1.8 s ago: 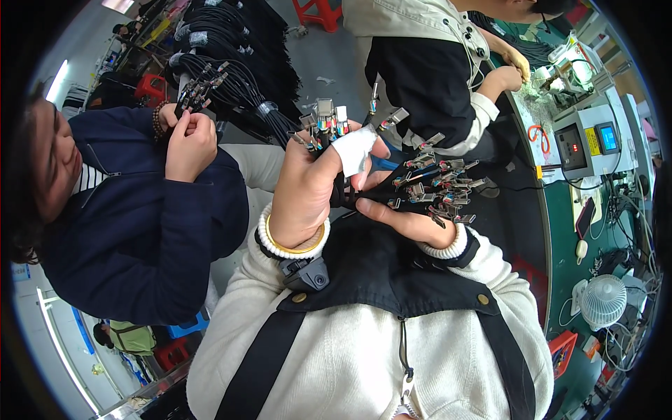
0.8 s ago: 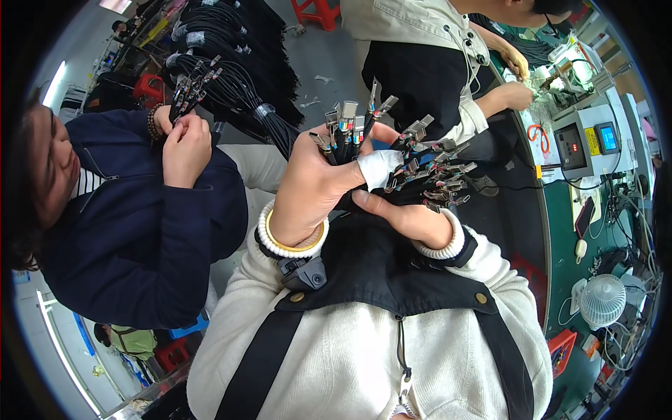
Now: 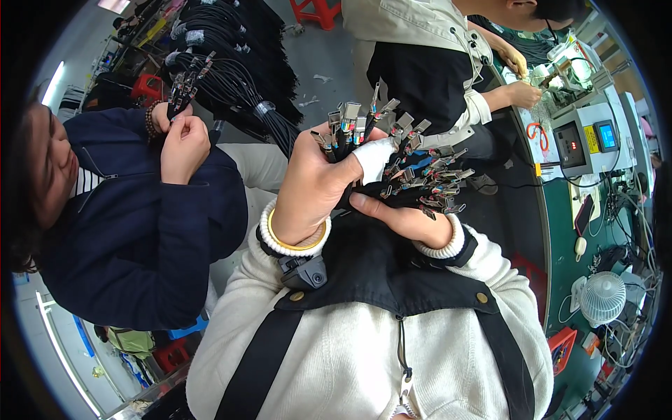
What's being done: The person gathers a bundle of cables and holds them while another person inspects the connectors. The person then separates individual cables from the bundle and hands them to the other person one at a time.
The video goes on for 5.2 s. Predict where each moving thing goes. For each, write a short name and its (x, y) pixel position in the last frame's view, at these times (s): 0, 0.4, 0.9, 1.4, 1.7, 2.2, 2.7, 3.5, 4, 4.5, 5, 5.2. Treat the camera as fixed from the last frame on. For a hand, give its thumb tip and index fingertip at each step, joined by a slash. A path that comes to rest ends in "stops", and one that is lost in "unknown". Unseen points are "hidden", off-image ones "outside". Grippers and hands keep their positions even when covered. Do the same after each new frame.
thick black cable bundle with metal connectors: (370, 189) (373, 185) (371, 182) (372, 184) (370, 185) (365, 184) (369, 189) (371, 200) (377, 197) (352, 174) (310, 163) (268, 172)
left hand: (373, 151)/(378, 135) (377, 145)/(381, 130) (370, 139)/(377, 124) (388, 142)/(386, 122) (386, 146)/(382, 126) (380, 143)/(376, 137) (389, 156)/(376, 127) (397, 161)/(382, 121) (394, 178)/(390, 125) (366, 203)/(353, 148) (325, 190)/(319, 170) (299, 186)/(300, 166)
right hand: (351, 204)/(362, 134) (354, 201)/(361, 134) (352, 197)/(360, 130) (351, 199)/(349, 162) (350, 199)/(350, 178) (351, 207)/(351, 154) (349, 212)/(349, 160) (351, 222)/(347, 171) (355, 207)/(355, 170) (351, 173)/(344, 155) (328, 216)/(314, 132) (312, 231)/(294, 151)

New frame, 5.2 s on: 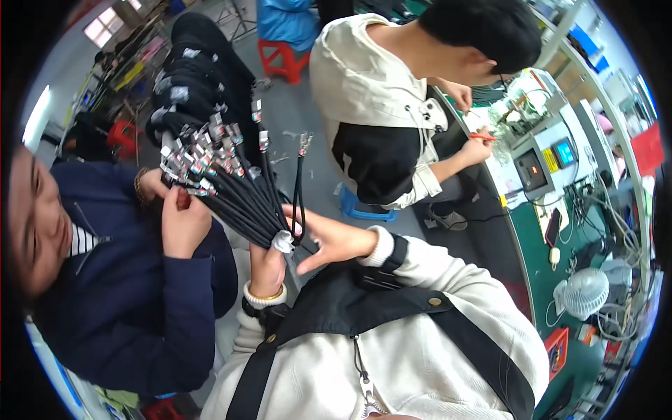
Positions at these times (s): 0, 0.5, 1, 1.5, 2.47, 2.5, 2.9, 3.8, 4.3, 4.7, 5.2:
thick black cable bundle with metal connectors: (262, 223) (296, 219) (308, 203) (308, 213) (317, 204) (316, 204) (309, 221) (320, 221) (314, 221) (327, 213) (332, 202)
left hand: (289, 234)/(289, 218) (307, 231)/(296, 209) (296, 203)/(287, 185) (284, 201)/(272, 171) (285, 206)/(295, 177) (285, 206)/(294, 177) (252, 197)/(243, 174) (262, 205)/(258, 184) (249, 135)/(224, 120) (222, 115)/(197, 119) (231, 112)/(212, 121)
right hand: (301, 272)/(283, 204) (288, 259)/(278, 223) (290, 225)/(284, 203) (292, 230)/(284, 202) (299, 227)/(290, 207) (300, 227)/(291, 207) (302, 222)/(297, 215) (308, 216)/(304, 216) (310, 217)/(308, 216) (321, 220)/(320, 219) (326, 213)/(323, 212)

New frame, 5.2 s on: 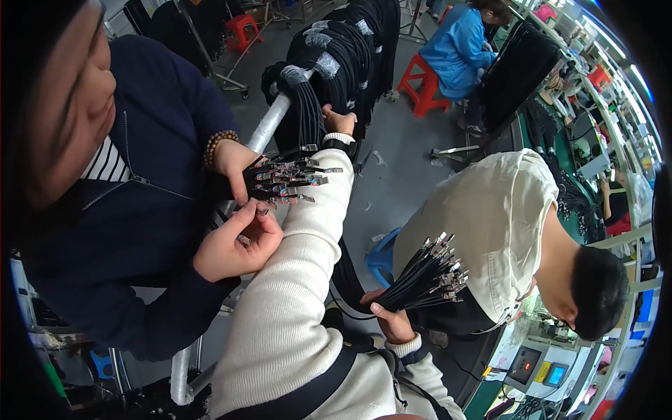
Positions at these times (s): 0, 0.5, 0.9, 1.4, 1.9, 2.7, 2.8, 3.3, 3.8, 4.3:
thick black cable bundle with metal connectors: (380, 302) (374, 313) (371, 327) (372, 324) (365, 301) (359, 325) (361, 325) (363, 334) (349, 287) (353, 297)
thin black cable bundle with metal connectors: (338, 105) (342, 139) (369, 215) (364, 255) (322, 307) (311, 269) (309, 275) (336, 298) (369, 336) (302, 253)
left hand: (348, 114)/(323, 104) (362, 150)/(347, 142) (380, 223)/(371, 223) (371, 237)/(374, 227) (345, 323)/(343, 290) (327, 313)/(321, 305) (334, 317)/(332, 312) (347, 311)/(347, 300) (406, 382)/(414, 381) (320, 236)/(337, 245)
right hand: (369, 309)/(366, 303) (364, 319)/(360, 312) (361, 329)/(357, 322) (363, 325)/(361, 316) (356, 303)/(355, 289) (352, 336)/(356, 305) (354, 337)/(356, 312) (352, 336)/(354, 327) (356, 279)/(339, 282) (340, 298)/(342, 292)

